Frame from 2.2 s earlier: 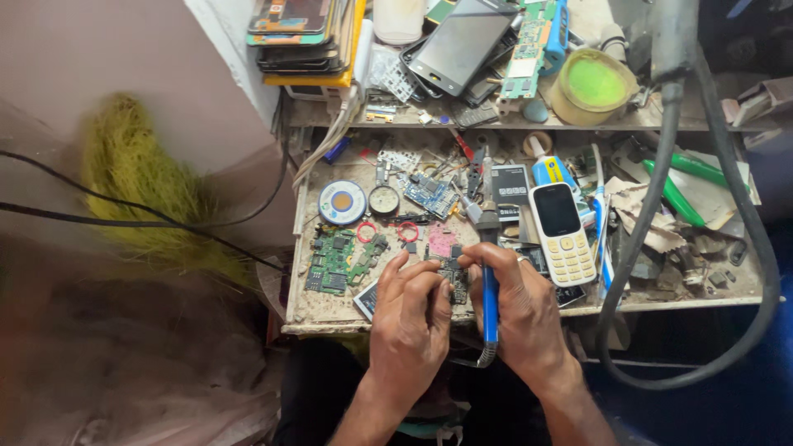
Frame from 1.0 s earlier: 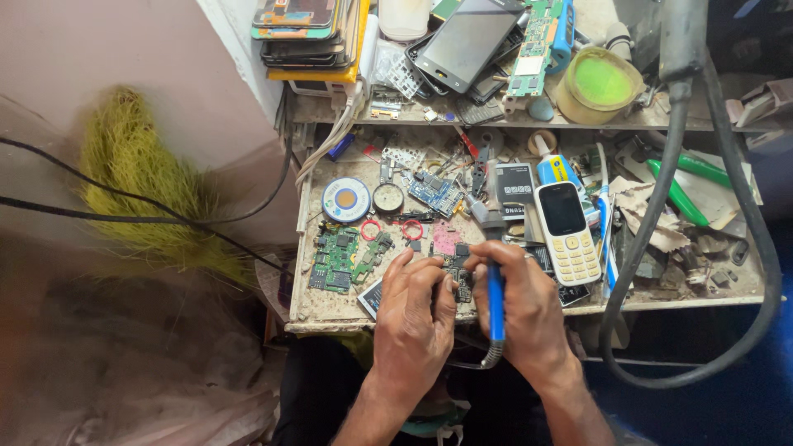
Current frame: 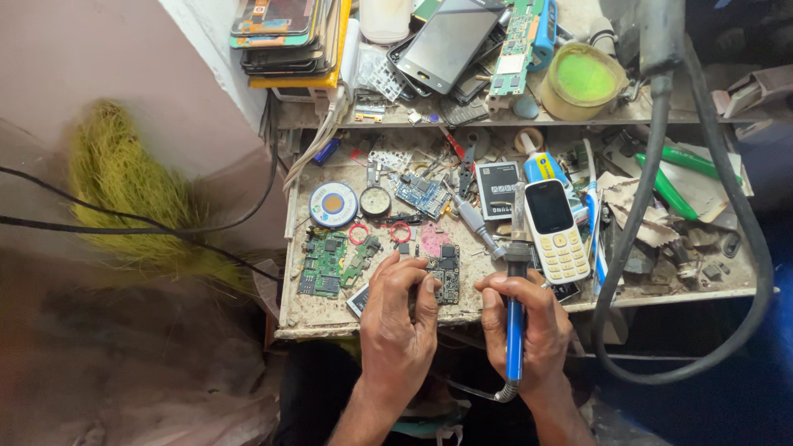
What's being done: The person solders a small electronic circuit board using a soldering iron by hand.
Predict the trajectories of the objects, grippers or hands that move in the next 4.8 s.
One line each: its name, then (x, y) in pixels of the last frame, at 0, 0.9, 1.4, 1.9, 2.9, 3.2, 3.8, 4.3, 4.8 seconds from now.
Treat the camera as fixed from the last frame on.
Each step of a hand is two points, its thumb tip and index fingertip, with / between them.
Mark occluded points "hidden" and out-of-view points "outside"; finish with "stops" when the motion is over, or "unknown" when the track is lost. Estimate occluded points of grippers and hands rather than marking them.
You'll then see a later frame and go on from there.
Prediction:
blue-handled soldering iron: (517, 291) (544, 290) (539, 285) (542, 278) (534, 278) (501, 278) (518, 290) (557, 298) (538, 343)
left hand: (433, 279)/(424, 272) (424, 248)/(418, 236) (447, 280)/(424, 261) (433, 294)/(432, 247) (431, 292)/(419, 227) (439, 296)/(425, 253) (414, 305)/(434, 271) (407, 285)/(420, 251) (432, 294)/(421, 266)
right hand: (487, 293)/(502, 283) (508, 294)/(530, 280) (506, 291)/(523, 275) (509, 284)/(527, 268) (497, 283)/(515, 266) (472, 287)/(486, 265) (473, 302)/(504, 277) (534, 310)/(545, 254) (517, 333)/(523, 302)

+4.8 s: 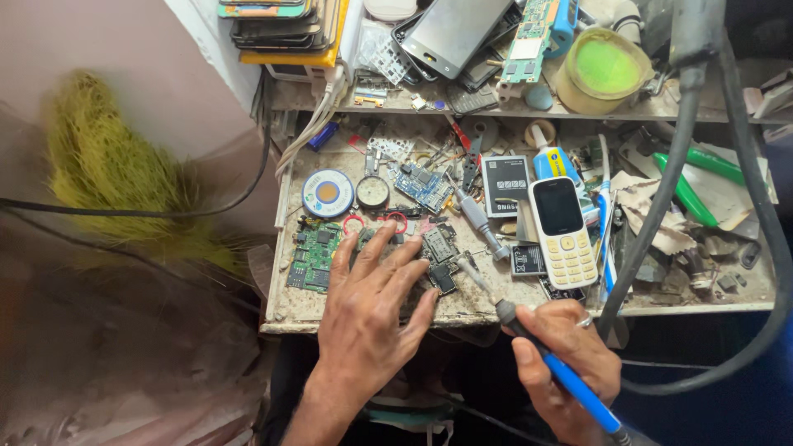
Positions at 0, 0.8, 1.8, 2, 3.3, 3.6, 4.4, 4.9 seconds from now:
right hand: (519, 340)/(527, 308) (514, 347)/(517, 325) stops

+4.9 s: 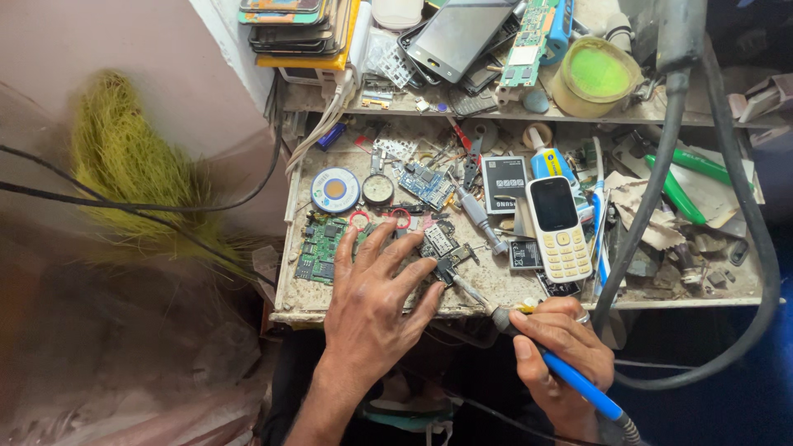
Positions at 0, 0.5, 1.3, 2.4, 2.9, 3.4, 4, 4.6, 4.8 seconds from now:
blue-handled soldering iron: (538, 352) (536, 351) (529, 364) stops
right hand: (516, 338)/(516, 314) (514, 338)/(515, 314) (501, 350)/(507, 327) stops

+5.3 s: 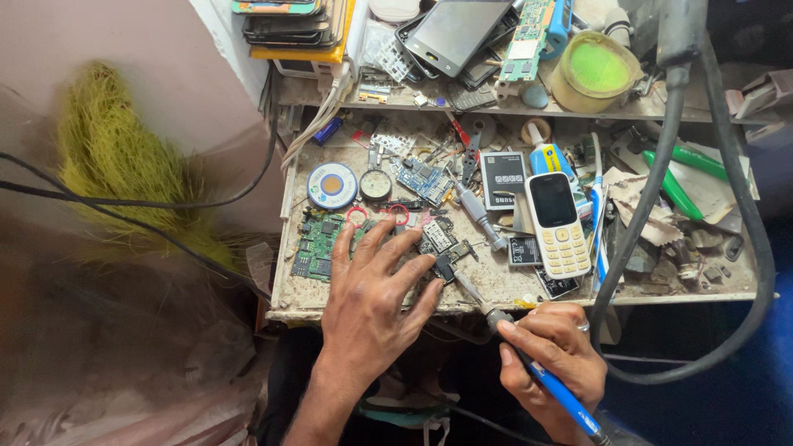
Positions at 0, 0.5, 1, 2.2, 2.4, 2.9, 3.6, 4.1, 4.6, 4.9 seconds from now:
blue-handled soldering iron: (529, 361) (527, 359) (523, 360) (527, 360) (524, 360) (522, 360) (524, 358) (527, 358) (544, 357) (547, 358)
left hand: (438, 286)/(430, 259) (438, 286)/(431, 260) (438, 286)/(431, 260) (438, 285)/(431, 259) (438, 286)/(431, 259) (438, 285)/(430, 259) (439, 285)/(431, 259) (438, 286)/(431, 259) (440, 290)/(446, 266) (438, 288)/(434, 275)
right hand: (500, 346)/(504, 324) (500, 345)/(503, 325) (498, 345)/(500, 326) (499, 344)/(503, 325) (499, 345)/(502, 325) (498, 344)/(500, 324) (499, 341)/(503, 321) (502, 343)/(506, 319) (518, 344)/(525, 319) (520, 345)/(527, 319)

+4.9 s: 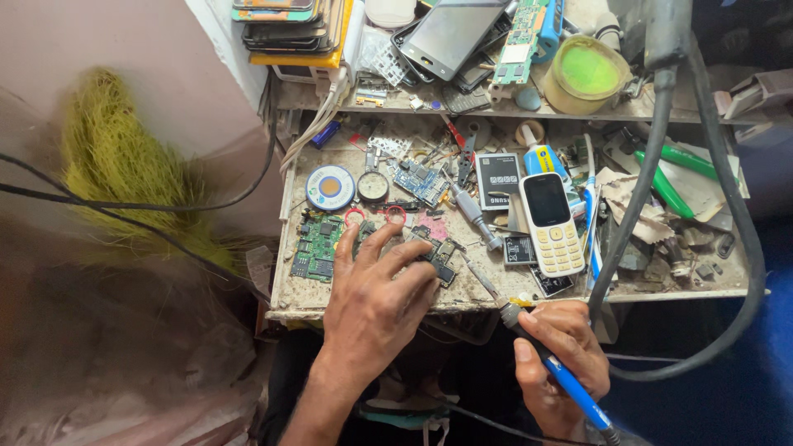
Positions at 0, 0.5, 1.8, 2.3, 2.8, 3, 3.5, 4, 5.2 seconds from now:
blue-handled soldering iron: (543, 353) (543, 353) (556, 346) (555, 341) stops
left hand: (435, 286)/(431, 274) (435, 288)/(436, 267) (441, 285)/(416, 225) (407, 267)/(406, 243) (386, 252)/(379, 234) (406, 270)/(406, 230) (426, 248)/(431, 214) (441, 225)/(430, 213) (429, 271)/(421, 246)
right hand: (516, 342)/(523, 316) (517, 341)/(524, 315) (530, 329)/(539, 305) (538, 323)/(541, 302) (541, 321)/(545, 300) (542, 318)/(546, 299) (542, 315)/(545, 298) (543, 313)/(547, 294) (538, 315)/(541, 298)

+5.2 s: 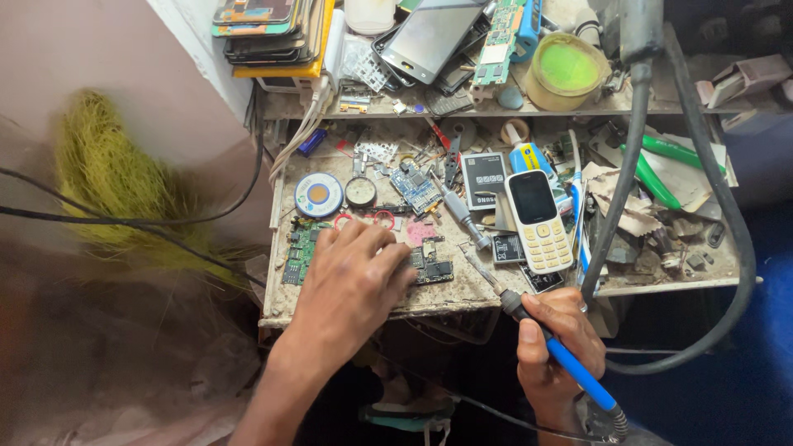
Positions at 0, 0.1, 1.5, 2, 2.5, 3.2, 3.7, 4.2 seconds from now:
left hand: (414, 276)/(405, 252) (414, 291)/(405, 251) (432, 297)/(410, 270) stops
right hand: (524, 316)/(527, 298) (525, 316)/(527, 299) (522, 322)/(528, 302) (521, 322)/(524, 302) (520, 328)/(523, 308) (513, 330)/(514, 311) stops

